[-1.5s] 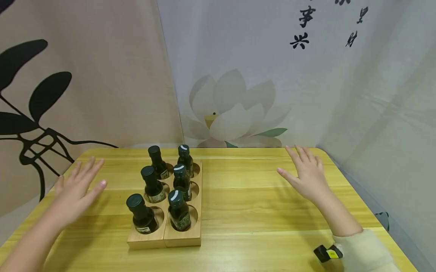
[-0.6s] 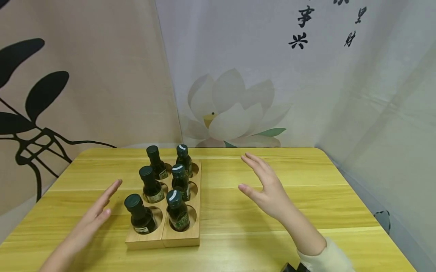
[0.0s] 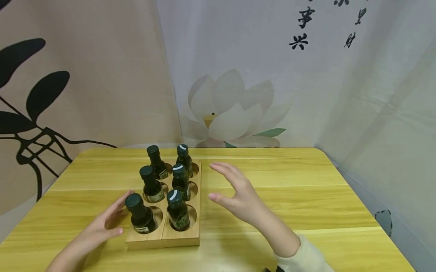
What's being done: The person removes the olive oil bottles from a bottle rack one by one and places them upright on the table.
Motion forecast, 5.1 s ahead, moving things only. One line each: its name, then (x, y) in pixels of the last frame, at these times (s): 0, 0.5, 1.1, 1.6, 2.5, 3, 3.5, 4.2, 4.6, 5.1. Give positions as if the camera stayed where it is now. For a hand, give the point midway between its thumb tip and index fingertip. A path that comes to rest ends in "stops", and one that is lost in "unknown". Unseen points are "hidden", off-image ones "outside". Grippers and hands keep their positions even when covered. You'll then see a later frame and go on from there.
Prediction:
green olive oil bottle with white-marked cap: (177, 211) (177, 211) (177, 211) (177, 211) (179, 206) (192, 193) (209, 172) (220, 151) (220, 146) (220, 154)
left hand: (125, 206) (128, 215) stops
right hand: (205, 180) (184, 186) (172, 195) (169, 196) (173, 191) (187, 174) (206, 153) (217, 131) (217, 128) (217, 136)

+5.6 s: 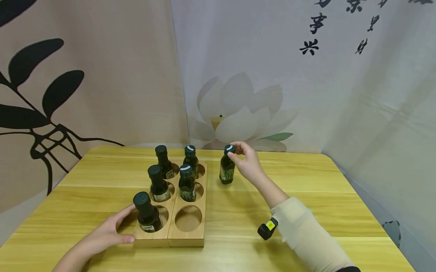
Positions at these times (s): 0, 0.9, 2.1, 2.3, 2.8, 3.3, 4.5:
green olive oil bottle with white-marked cap: (187, 184) (187, 184) (187, 184) (188, 184) (189, 185) (190, 181) (218, 166)
right hand: (225, 150) (223, 145) (181, 170) (179, 170) (180, 170) (181, 166) (212, 146)

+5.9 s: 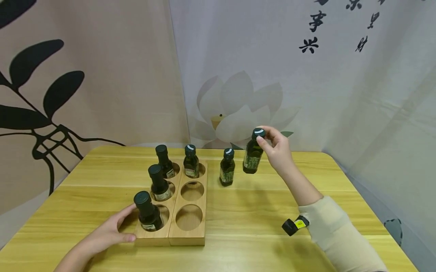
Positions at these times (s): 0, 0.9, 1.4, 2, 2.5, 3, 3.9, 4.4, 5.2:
green olive oil bottle with white-marked cap: (253, 153) (250, 164) (249, 168) stops
green olive oil bottle with white-marked cap: (191, 162) (191, 162) (191, 162) (191, 162) (191, 162) (191, 162) (190, 164) (192, 163) (198, 149)
right hand: (252, 133) (248, 147) (247, 154) (247, 141) (218, 143) (192, 148) (185, 147) (185, 149) (193, 129)

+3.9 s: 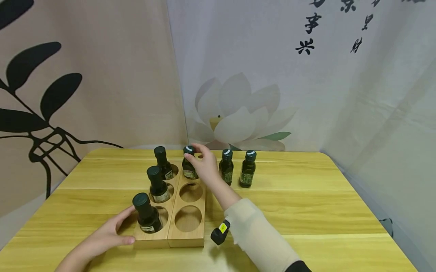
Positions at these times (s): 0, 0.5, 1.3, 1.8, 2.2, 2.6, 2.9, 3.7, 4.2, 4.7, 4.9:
green olive oil bottle with white-marked cap: (189, 164) (191, 163) (197, 149) (209, 138) (223, 134) (243, 132) (259, 131) (276, 144) (274, 159) (271, 167) (271, 169)
right hand: (183, 149) (184, 150) (191, 130) (205, 117) (220, 111) (242, 108) (260, 107) (278, 123) (275, 140) (272, 151) (271, 153)

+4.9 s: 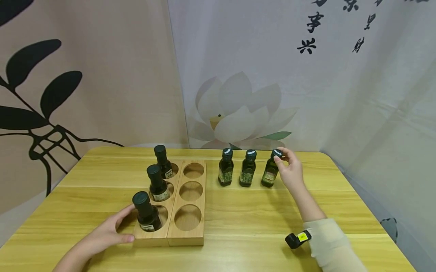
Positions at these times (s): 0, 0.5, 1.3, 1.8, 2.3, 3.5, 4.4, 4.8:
dark olive oil bottle with white label: (147, 212) (147, 212) (147, 212) (147, 212) (147, 212) (146, 213) (145, 209) (150, 198)
right hand: (272, 153) (272, 153) (243, 147) (198, 163) (167, 180) (136, 200) (136, 193) (141, 182)

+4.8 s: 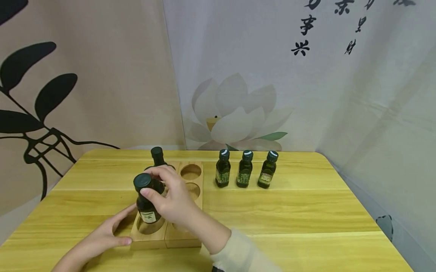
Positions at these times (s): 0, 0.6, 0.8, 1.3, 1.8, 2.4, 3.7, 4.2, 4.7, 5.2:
dark olive oil bottle with white label: (147, 199) (170, 186) (180, 182) (204, 175) (220, 170) (225, 175) (224, 188) stops
right hand: (138, 183) (163, 168) (174, 164) (200, 157) (218, 153) (222, 159) (222, 164) (195, 159) (161, 167) (148, 171)

